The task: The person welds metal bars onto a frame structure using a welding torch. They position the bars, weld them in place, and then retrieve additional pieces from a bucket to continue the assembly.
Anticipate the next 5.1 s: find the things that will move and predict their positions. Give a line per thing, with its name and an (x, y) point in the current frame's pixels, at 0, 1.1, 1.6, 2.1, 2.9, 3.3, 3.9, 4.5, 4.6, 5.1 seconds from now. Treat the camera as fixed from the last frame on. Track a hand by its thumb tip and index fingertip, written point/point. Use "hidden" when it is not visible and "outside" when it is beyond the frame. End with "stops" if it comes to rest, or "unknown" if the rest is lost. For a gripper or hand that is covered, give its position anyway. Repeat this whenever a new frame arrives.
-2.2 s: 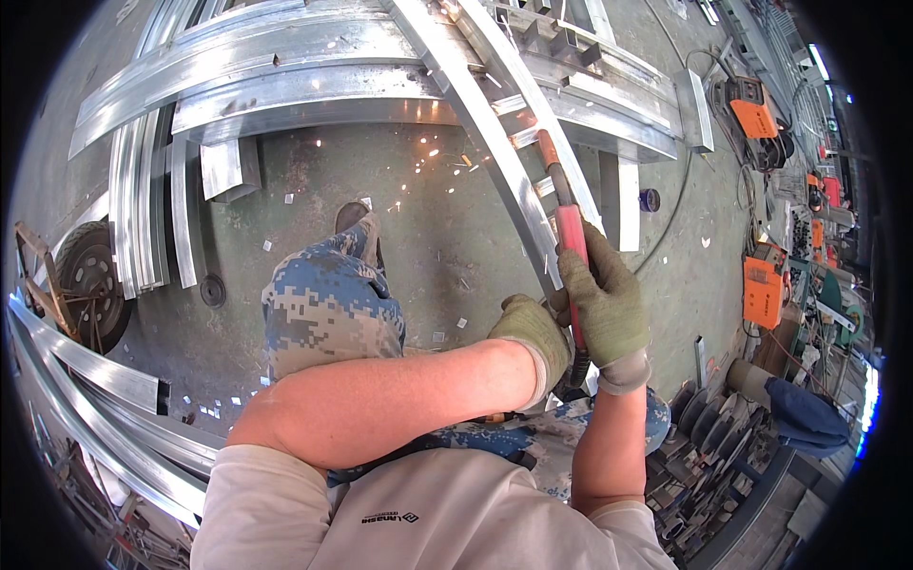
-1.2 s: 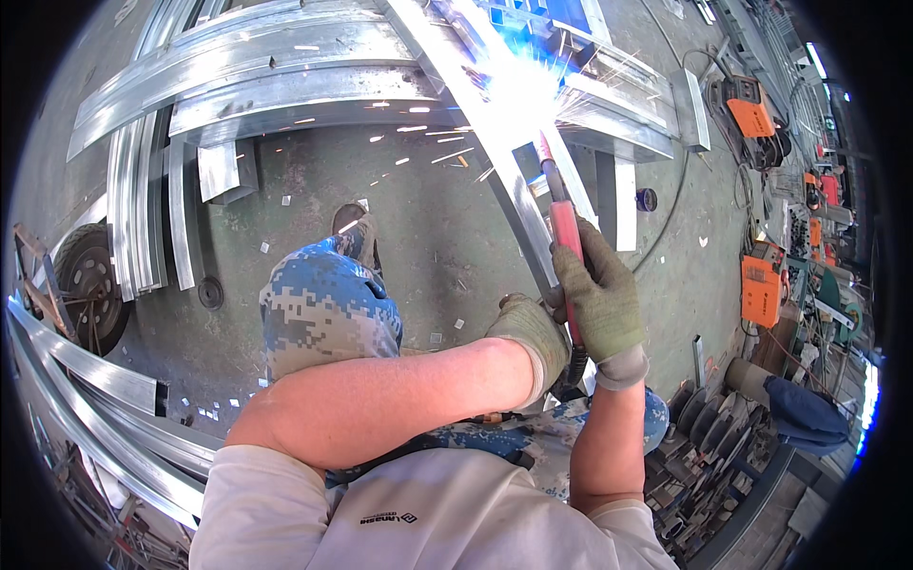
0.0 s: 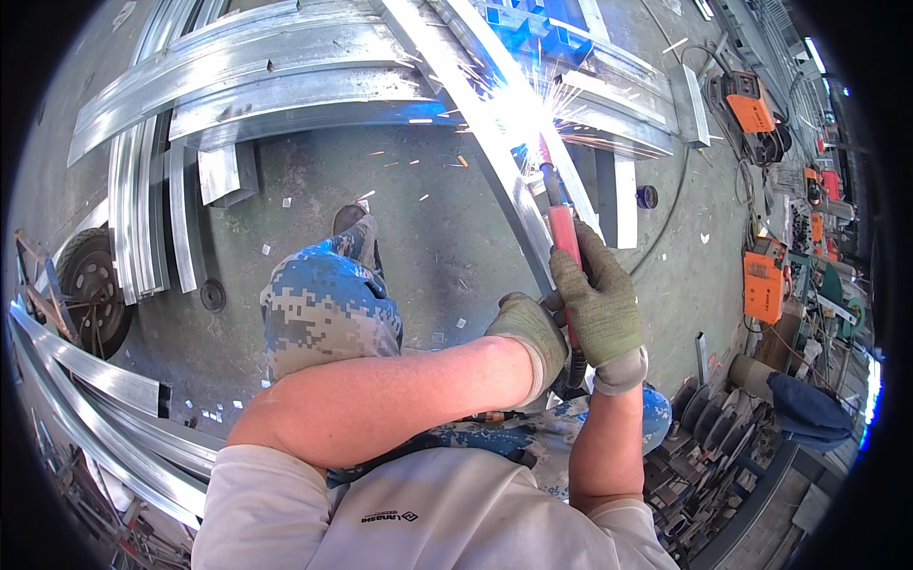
red-handled welding torch: (564, 234) (560, 235) (555, 198) (553, 191) stops
left hand: (533, 363)/(539, 348) (528, 368)/(537, 352) (507, 389)/(529, 362) (511, 389)/(540, 342) (520, 380)/(542, 345) (520, 379)/(545, 345) (528, 372)/(543, 350) stops
right hand: (556, 257)/(565, 231) (552, 259)/(562, 232) (547, 219)/(553, 197) (541, 205)/(550, 188) (542, 208)/(553, 190) (540, 203)/(550, 187) (546, 205)/(556, 187) stops

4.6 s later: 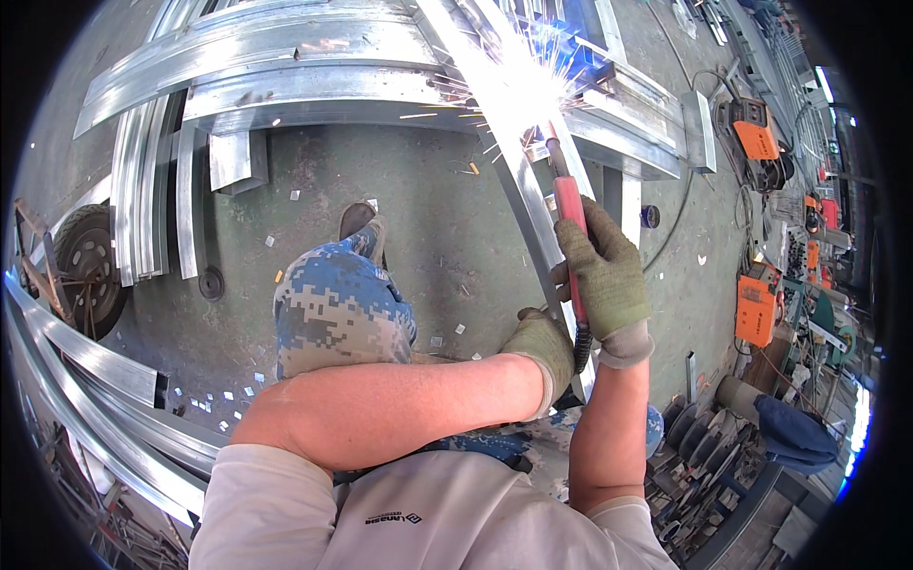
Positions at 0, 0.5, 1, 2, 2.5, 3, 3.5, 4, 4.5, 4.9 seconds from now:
red-handled welding torch: (569, 207) (568, 207) (560, 209) (555, 213) (557, 214) (553, 214) (557, 214) (581, 207) (585, 244) (596, 342)
left hand: (531, 380)/(543, 360) (529, 380)/(543, 360) (515, 395)/(541, 362) (518, 392)/(539, 366) (510, 400)/(540, 365) (509, 400)/(536, 370) (529, 381)/(541, 363) (531, 370)/(539, 357) (533, 350)/(532, 334) (635, 269)/(619, 266)
right hand: (561, 222)/(571, 201) (557, 227)/(570, 204) (554, 231)/(567, 206) (547, 235)/(561, 211) (551, 233)/(562, 211) (547, 238)/(560, 215) (548, 235)/(560, 216) (564, 231)/(571, 209) (580, 266)/(589, 233) (564, 370)/(603, 317)

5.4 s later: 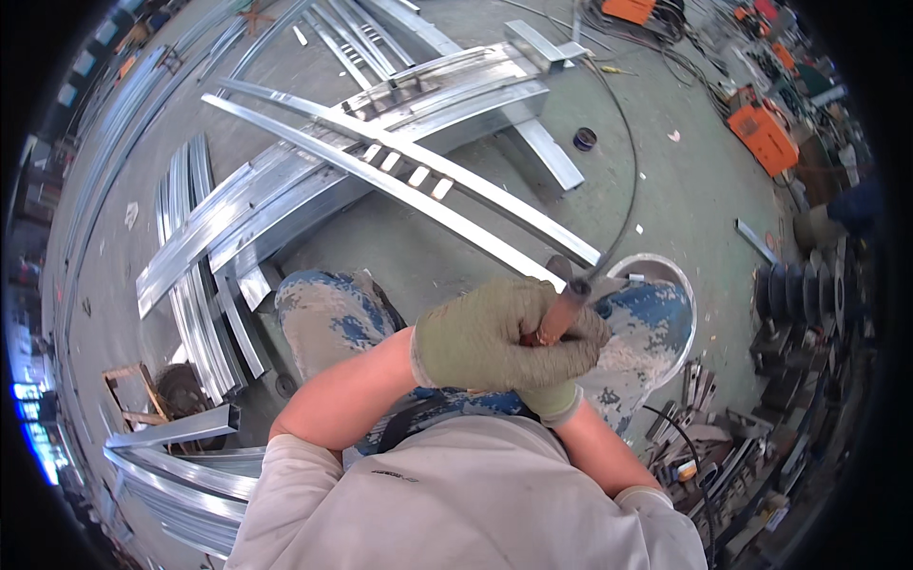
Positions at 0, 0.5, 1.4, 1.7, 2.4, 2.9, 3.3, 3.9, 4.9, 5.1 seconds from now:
red-handled welding torch: (549, 342) (606, 418) (721, 119) (630, 136) (598, 146) (650, 118) (639, 6) (545, 186) (516, 211) (511, 216)
left hand: (572, 363)/(579, 357) (638, 446)/(648, 427) (516, 294)/(525, 251) (509, 306)/(525, 273) (507, 317)/(526, 280) (516, 308)/(527, 276) (509, 298)/(525, 271) (513, 297)/(526, 271) (516, 293)/(524, 259) (494, 308)/(498, 259)
right hand: (502, 344)/(508, 328) (557, 373)/(575, 321) (706, 125)/(712, 122) (621, 146)/(624, 137) (592, 155)/(594, 151) (641, 115)/(642, 114) (670, 48)/(647, 1) (562, 210)/(545, 178) (543, 276)/(545, 260) (529, 289)/(535, 277)

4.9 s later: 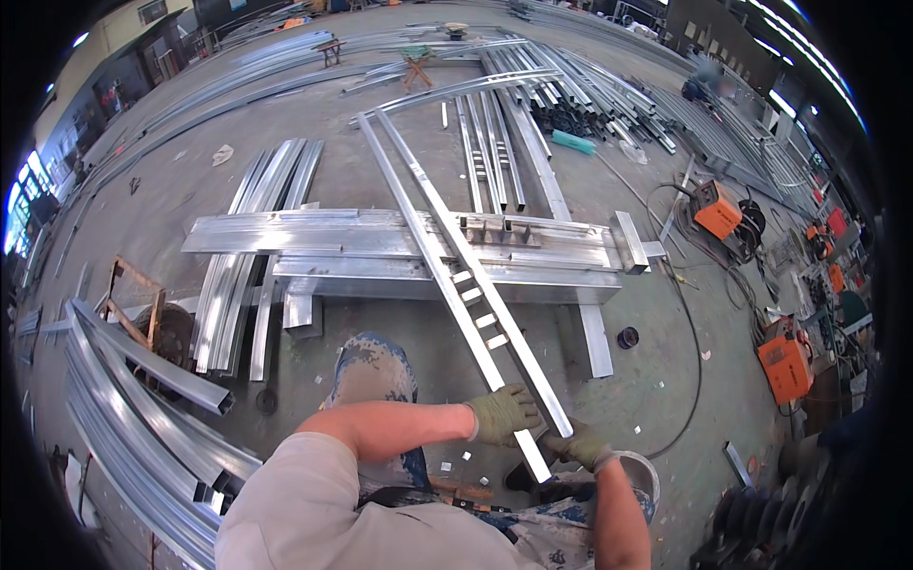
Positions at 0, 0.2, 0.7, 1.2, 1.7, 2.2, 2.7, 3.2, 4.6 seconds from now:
ladder-like welded metal frame: (461, 276) (460, 271) (453, 267) (450, 236) (452, 198) (452, 166) stops
left hand: (513, 445)/(534, 422) (491, 448)/(514, 413) (449, 428)/(440, 354) (419, 314)/(420, 307) (429, 265)/(432, 262) (446, 214)/(444, 212) (461, 182)/(462, 179) (500, 325)/(506, 320) (347, 392)/(336, 359)
right hand: (542, 442)/(549, 429) (525, 447)/(534, 439) (487, 437)/(493, 440) (445, 321)/(445, 337) (444, 287)/(458, 284) (454, 221)/(472, 221) (498, 250)/(496, 249) (510, 334)/(507, 329) (537, 379)/(537, 367)

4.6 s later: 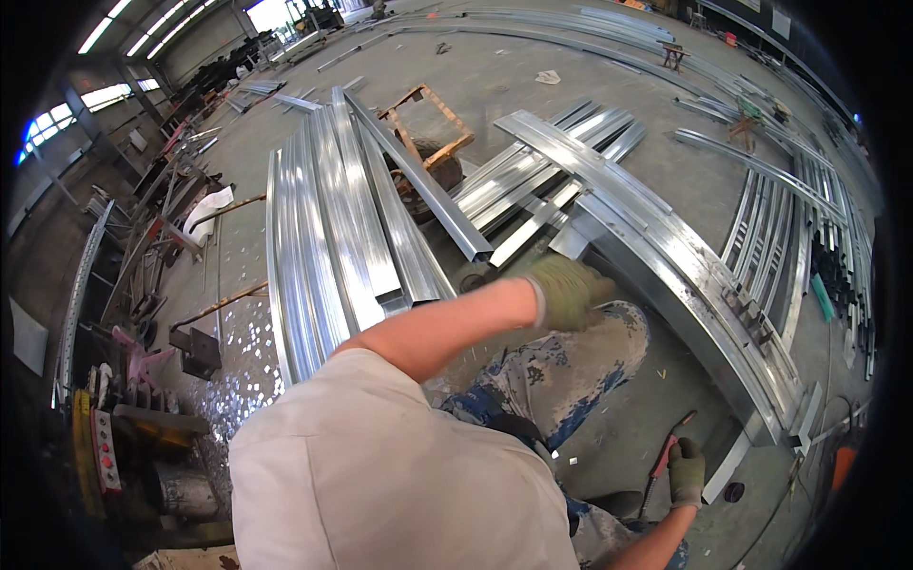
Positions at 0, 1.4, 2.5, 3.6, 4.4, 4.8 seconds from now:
long galvanized rectangular tube: (404, 160) (486, 185) (643, 332) (723, 259) (706, 265) (702, 270)
left hand: (596, 319)/(602, 291) (674, 376)/(696, 336) (475, 230)/(504, 208) (623, 187)/(635, 172) (639, 200)/(647, 193) (631, 203)/(642, 196)
right hand: (674, 446)/(680, 439) (646, 389)/(662, 364) (778, 467)/(780, 425) (786, 352)/(778, 348) (737, 367)/(729, 362) (737, 366)/(726, 363)

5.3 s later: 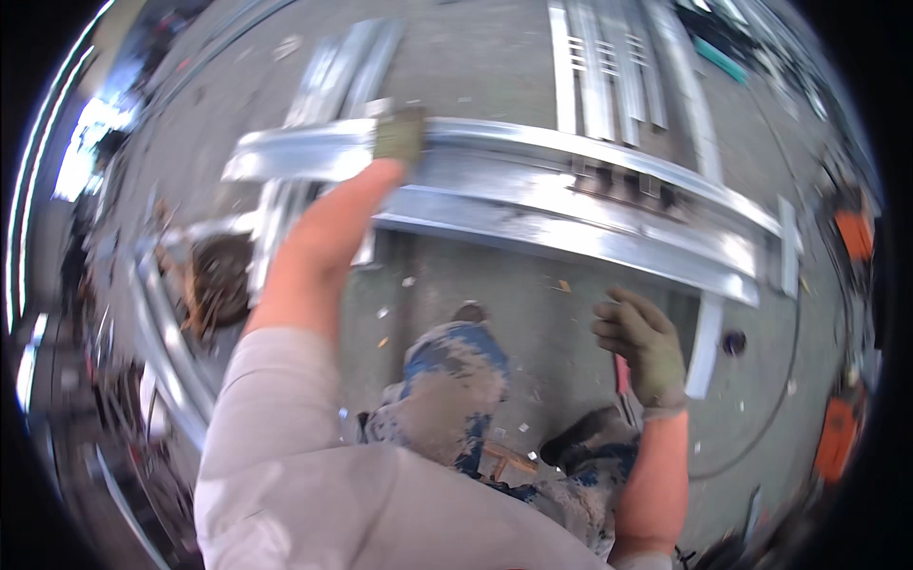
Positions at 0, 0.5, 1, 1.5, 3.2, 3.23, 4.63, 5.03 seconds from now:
long galvanized rectangular tube: (506, 135) (463, 142) stops
long galvanized rectangular tube: (181, 365) (181, 365) (181, 365) (187, 367) (387, 326) (389, 323) (546, 226) (565, 200)
left hand: (418, 137)/(423, 114) (429, 285)/(433, 237) (288, 423)/(283, 387) (294, 429)/(284, 429) (280, 338)/(265, 292) (271, 335)/(255, 288) (444, 211)/(491, 180) (473, 190)/(516, 166)
right hand: (628, 306)/(615, 294) (618, 331)/(609, 314) (609, 355)/(605, 337) (572, 374)/(570, 357) (653, 440)/(641, 408) (665, 444)/(652, 413) (725, 276)/(719, 272) (691, 265)/(686, 256)

